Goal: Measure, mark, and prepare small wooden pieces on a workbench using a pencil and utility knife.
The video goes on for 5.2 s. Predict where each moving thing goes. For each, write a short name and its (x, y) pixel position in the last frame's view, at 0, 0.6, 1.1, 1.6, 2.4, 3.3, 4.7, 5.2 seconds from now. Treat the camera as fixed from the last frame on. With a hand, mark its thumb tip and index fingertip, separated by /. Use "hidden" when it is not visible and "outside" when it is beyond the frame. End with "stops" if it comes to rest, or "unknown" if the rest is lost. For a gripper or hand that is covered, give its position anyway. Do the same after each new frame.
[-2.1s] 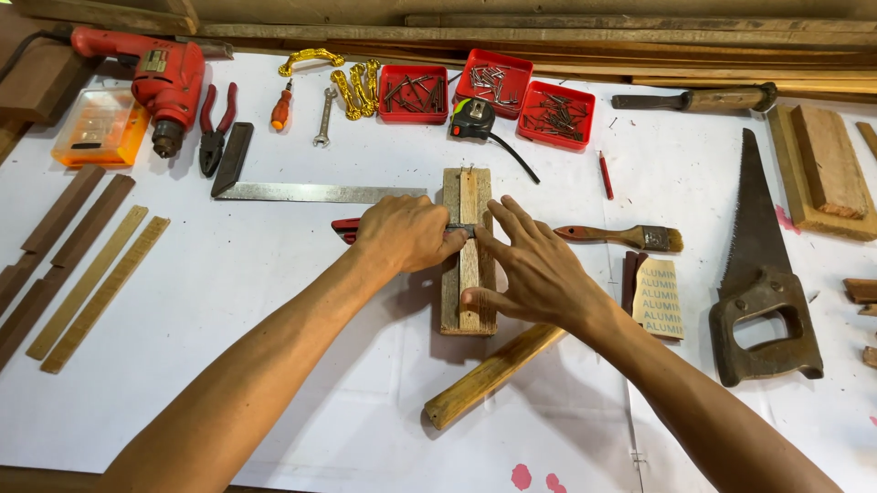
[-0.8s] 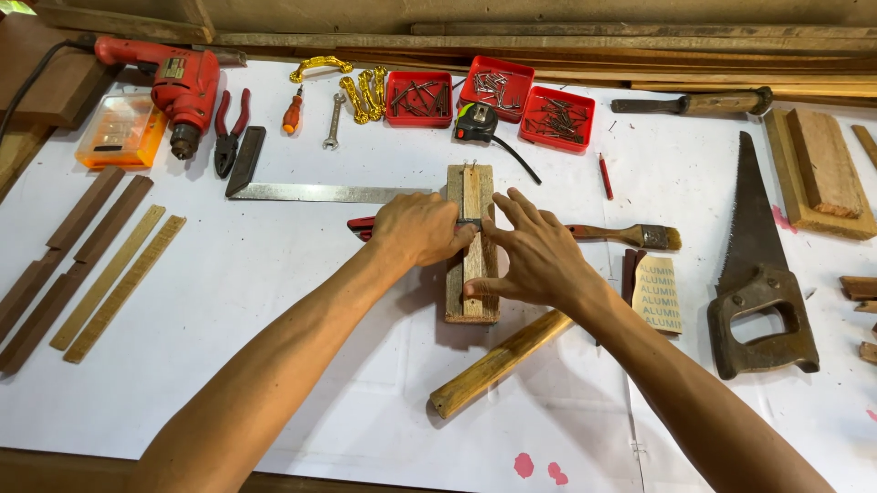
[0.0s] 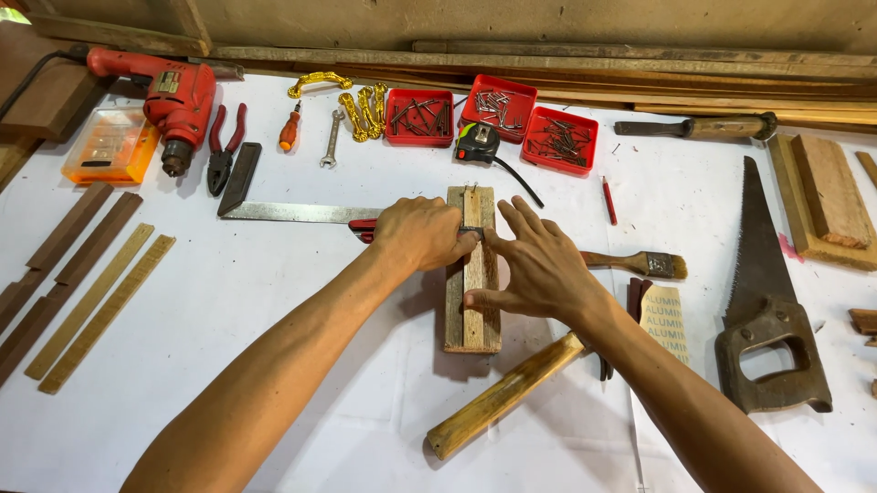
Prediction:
red utility knife: (415, 230) (422, 243) (415, 290) (414, 270) (424, 247) (429, 222) (432, 236) (420, 263)
thin pale wooden strip: (474, 267) (478, 262) (472, 302) (480, 285) (475, 293) (477, 296) (481, 293) (482, 289)
left hand: (474, 240)/(439, 243) (488, 252)/(439, 245) (469, 294)/(436, 271) (478, 275)/(440, 265) (487, 255)/(449, 248) (489, 226)/(451, 230) (492, 236)/(458, 235) (480, 266)/(445, 257)
right hand: (464, 310)/(487, 236) (469, 303)/(493, 232) (463, 348)/(497, 261) (473, 299)/(514, 204) (468, 302)/(511, 213) (469, 303)/(513, 214) (475, 301)/(515, 214) (475, 298)/(515, 208)

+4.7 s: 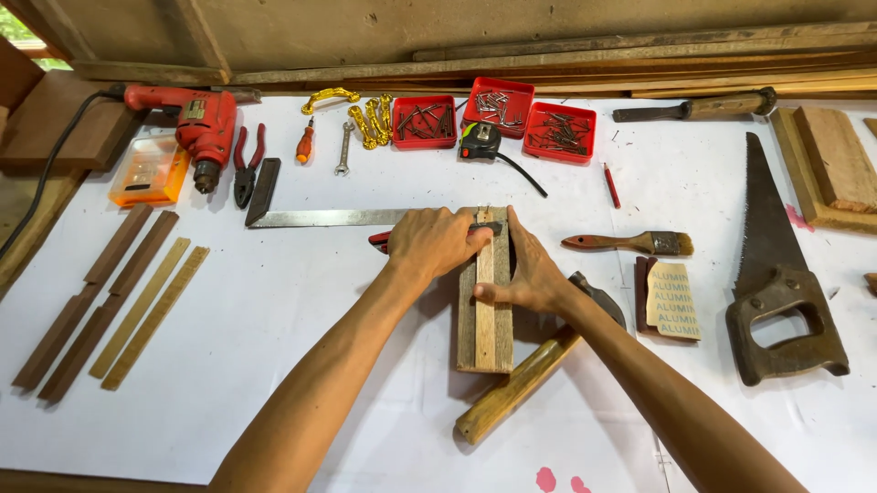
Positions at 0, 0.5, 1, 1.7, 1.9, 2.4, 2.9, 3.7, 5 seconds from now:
red utility knife: (434, 236) (422, 263) (426, 224) (425, 224) (425, 217) (414, 275) (428, 216) (414, 282) (360, 331)
left hand: (491, 232)/(460, 233) (480, 261)/(447, 255) (478, 218)/(448, 225) (477, 221)/(446, 226) (476, 213)/(444, 222) (469, 272)/(435, 275) (480, 217)/(446, 225) (458, 263)/(437, 262) (478, 278)/(466, 288)
right hand: (478, 294)/(514, 209) (478, 292)/(513, 203) (479, 292)/(514, 205) (477, 287)/(509, 202) (476, 284)/(511, 199) (476, 292)/(507, 201) (478, 288)/(513, 202) (475, 289)/(482, 245) (502, 295)/(487, 253)

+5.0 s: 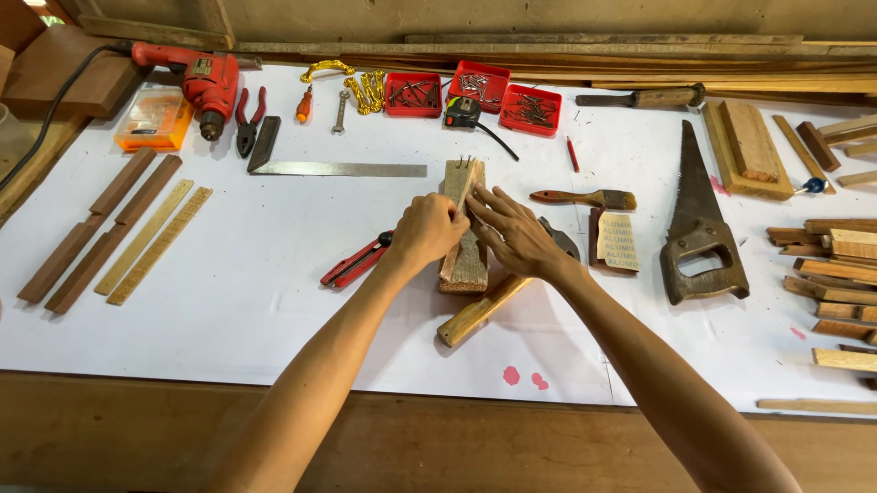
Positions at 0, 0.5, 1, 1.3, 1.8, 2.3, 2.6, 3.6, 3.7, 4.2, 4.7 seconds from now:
thin pale wooden strip: (465, 219) (460, 224) (439, 215) (448, 205) (455, 214) (457, 236) (460, 231) stops
left hand: (461, 219)/(450, 229) (451, 213)/(456, 208) (419, 222)/(400, 222) (410, 197)/(402, 193) (448, 189)/(448, 180) (461, 206)/(453, 204) (464, 210)/(453, 201) (461, 201)/(447, 182) (443, 208)/(434, 189) (386, 248)/(371, 227) (362, 267)/(365, 242)
right hand: (481, 229)/(469, 197) (476, 217)/(461, 188) (466, 219)/(461, 197) (469, 221)/(472, 206) (463, 231)/(459, 225) (461, 284)/(470, 217) (464, 309)/(472, 214) (465, 285)/(466, 219) (466, 285)/(464, 218) (407, 248)/(392, 223) (395, 256)/(394, 239)

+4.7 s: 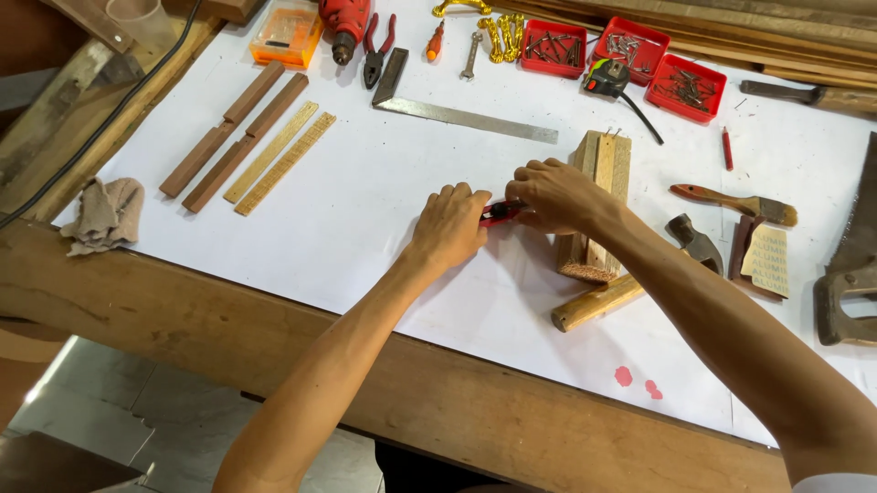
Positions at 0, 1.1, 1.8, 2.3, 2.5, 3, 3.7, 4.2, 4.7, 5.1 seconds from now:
red utility knife: (482, 216) (550, 211) (546, 153) (551, 156) (550, 150) (551, 153) (548, 151) (554, 159) (549, 144) (546, 148)
left hand: (477, 227)/(485, 200) (586, 226)/(577, 208) (596, 161)/(564, 161) (604, 158)/(571, 163) (605, 155)/(570, 159) (605, 154)/(572, 157) (603, 154)/(568, 159) (597, 158)/(577, 158) (603, 126)/(569, 149) (600, 131)/(567, 153)
right hand: (515, 221)/(516, 203) (634, 242)/(643, 196) (595, 225)/(638, 147) (597, 216)/(640, 134) (597, 219)/(636, 140) (596, 217)/(634, 140) (592, 216)/(631, 139) (595, 210)/(632, 133) stops

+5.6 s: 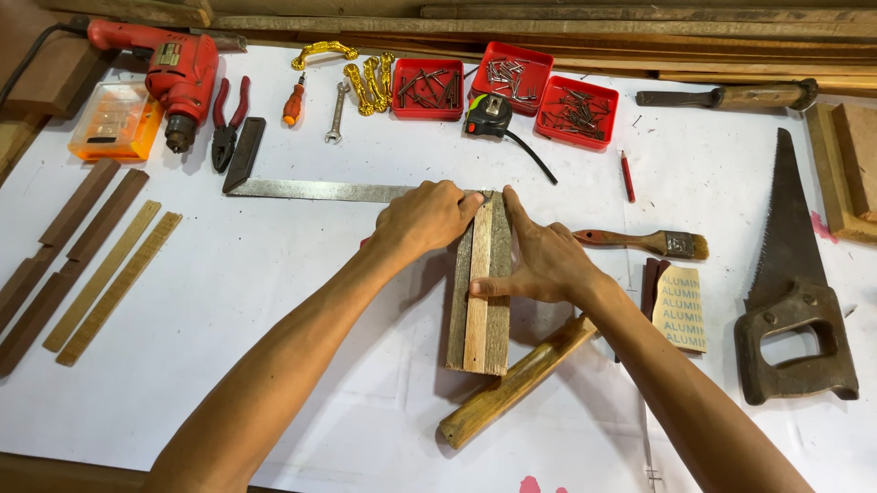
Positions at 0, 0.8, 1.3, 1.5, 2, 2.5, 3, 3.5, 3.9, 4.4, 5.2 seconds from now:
red utility knife: (423, 223) (420, 218) (412, 270) (410, 283) (422, 222) (423, 224) (418, 222) (428, 218) (410, 254) (419, 214) (406, 296)
left hand: (478, 196)/(453, 221) (475, 189)/(446, 222) (475, 250)/(443, 274) (474, 265)/(438, 289) (479, 196)/(450, 223) (481, 198)/(453, 221) (477, 197)/(448, 222) (491, 198)/(455, 219) (478, 236)/(438, 258) (480, 193)/(449, 215) (461, 270)/(438, 298)

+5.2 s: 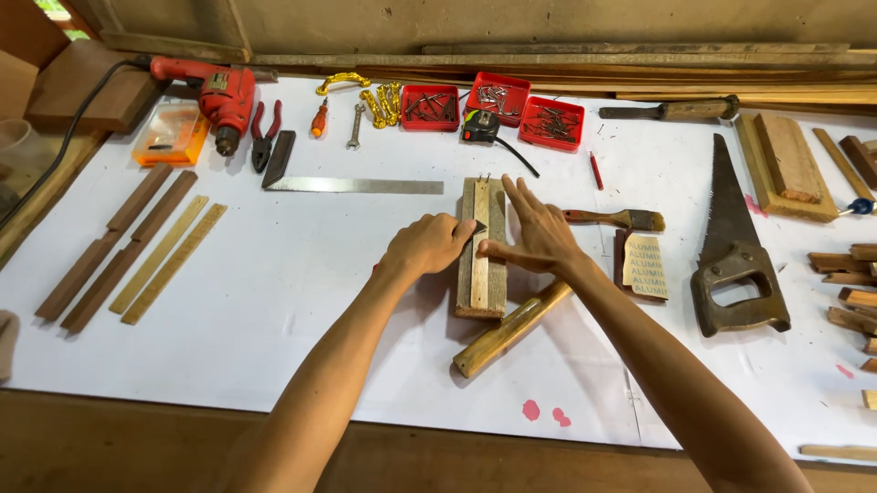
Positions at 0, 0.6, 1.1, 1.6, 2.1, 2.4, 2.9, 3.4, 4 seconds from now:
red utility knife: (426, 251) (289, 252) (279, 269) (273, 268) (282, 276) stops
left hand: (472, 222)/(453, 252) (335, 257)/(327, 239) (298, 262)/(305, 227) (322, 277)/(310, 235) (324, 304)/(324, 266) (389, 285)/(371, 286) (540, 274)/(541, 243) (613, 254)/(607, 237) (619, 235)/(628, 223)
right hand: (481, 254)/(507, 176) (368, 267)/(344, 208) (324, 305)/(324, 234) (318, 304)/(326, 235) (372, 301)/(371, 268) (496, 303)/(497, 269) (671, 288)/(669, 234) (656, 309)/(641, 219) (666, 289)/(657, 202)

